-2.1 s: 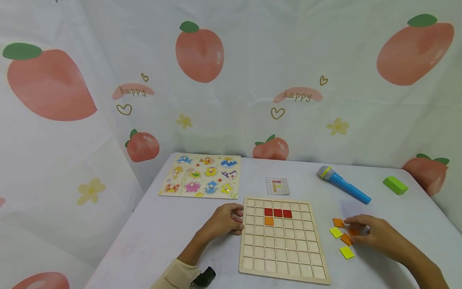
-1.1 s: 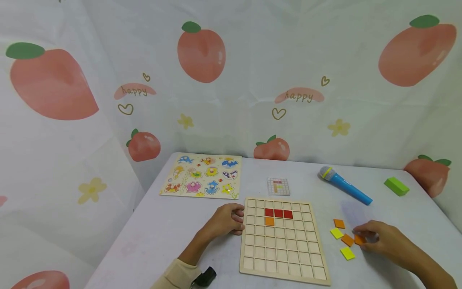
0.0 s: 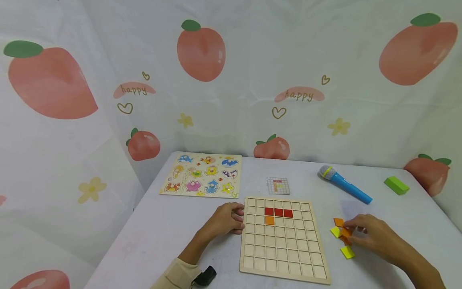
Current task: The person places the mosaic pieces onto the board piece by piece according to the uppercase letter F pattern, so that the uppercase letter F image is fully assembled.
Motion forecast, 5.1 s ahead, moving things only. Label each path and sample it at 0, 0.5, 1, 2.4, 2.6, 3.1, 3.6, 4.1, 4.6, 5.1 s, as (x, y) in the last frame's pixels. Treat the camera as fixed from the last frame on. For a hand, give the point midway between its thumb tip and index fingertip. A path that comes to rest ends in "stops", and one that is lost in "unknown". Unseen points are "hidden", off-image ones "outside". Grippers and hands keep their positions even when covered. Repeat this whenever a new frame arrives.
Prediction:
orange square tile: (345, 233) (324, 228) (306, 226) (273, 227) (271, 228) stops
right hand: (344, 234) (321, 231) (302, 230) (268, 231) (267, 232) (267, 232) (268, 233) (274, 230) (292, 228) (314, 228)

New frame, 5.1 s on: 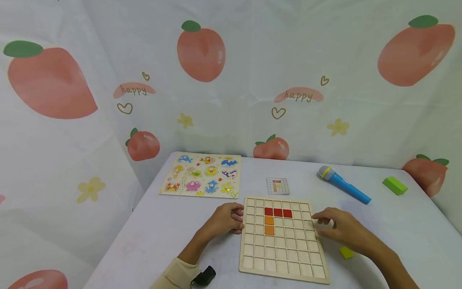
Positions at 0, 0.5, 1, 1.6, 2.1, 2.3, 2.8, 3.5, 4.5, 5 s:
orange square tile: (346, 238) (346, 238) (346, 238) (347, 237) (348, 237) (346, 237) (331, 234) (304, 229) (275, 235) (271, 237)
right hand: (314, 228) (334, 232) (344, 235) (346, 238) (347, 240) (345, 238) (330, 236) (300, 233) (272, 240) (266, 241)

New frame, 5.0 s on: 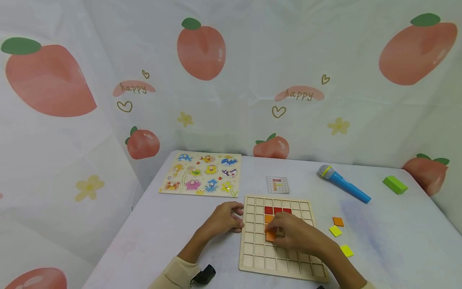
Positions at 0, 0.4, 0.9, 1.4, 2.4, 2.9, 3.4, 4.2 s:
right hand: (266, 240) (266, 241) (266, 242) (278, 231) (315, 214) (327, 215) (335, 219) (336, 222)

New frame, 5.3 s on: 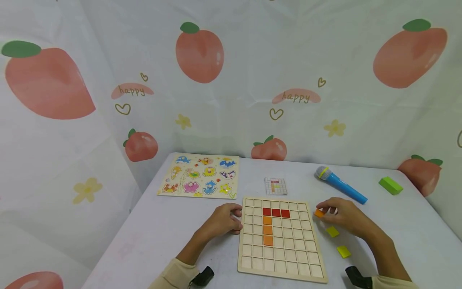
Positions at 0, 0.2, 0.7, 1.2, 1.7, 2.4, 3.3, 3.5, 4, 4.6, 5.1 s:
orange square tile: (319, 214) (313, 215) (298, 221) (285, 229) (275, 239) (269, 248) stops
right hand: (316, 216) (311, 218) (294, 224) (281, 233) (270, 243) (263, 253) (262, 257) (262, 255) (269, 240) (288, 225) (309, 226)

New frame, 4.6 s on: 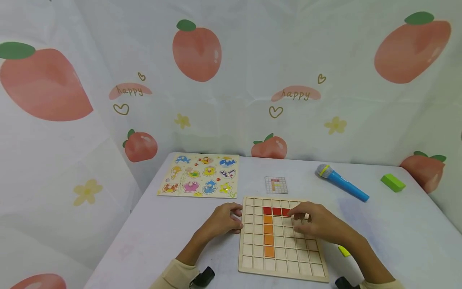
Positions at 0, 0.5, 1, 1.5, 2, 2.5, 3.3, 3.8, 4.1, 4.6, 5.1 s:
yellow square tile: (334, 230) (334, 230) (334, 230) (334, 230) (335, 231) (330, 228) (305, 227) (292, 227) (286, 227) (280, 228) (279, 229)
right hand: (289, 224) (310, 225) (326, 227) (333, 231) (334, 234) (329, 232) (302, 231) (289, 230) (282, 231) (278, 231) (277, 231)

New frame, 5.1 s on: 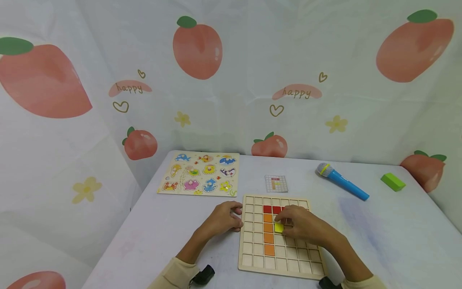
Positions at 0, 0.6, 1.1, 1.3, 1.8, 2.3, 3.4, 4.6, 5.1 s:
yellow square tile: (345, 250) (345, 250) (345, 250) (345, 250) (345, 250) (345, 250) (345, 250) (344, 248) (333, 241)
right hand: (277, 229) (276, 229) (277, 229) (281, 229) (299, 231) (316, 235) (341, 248) (343, 251) (332, 245)

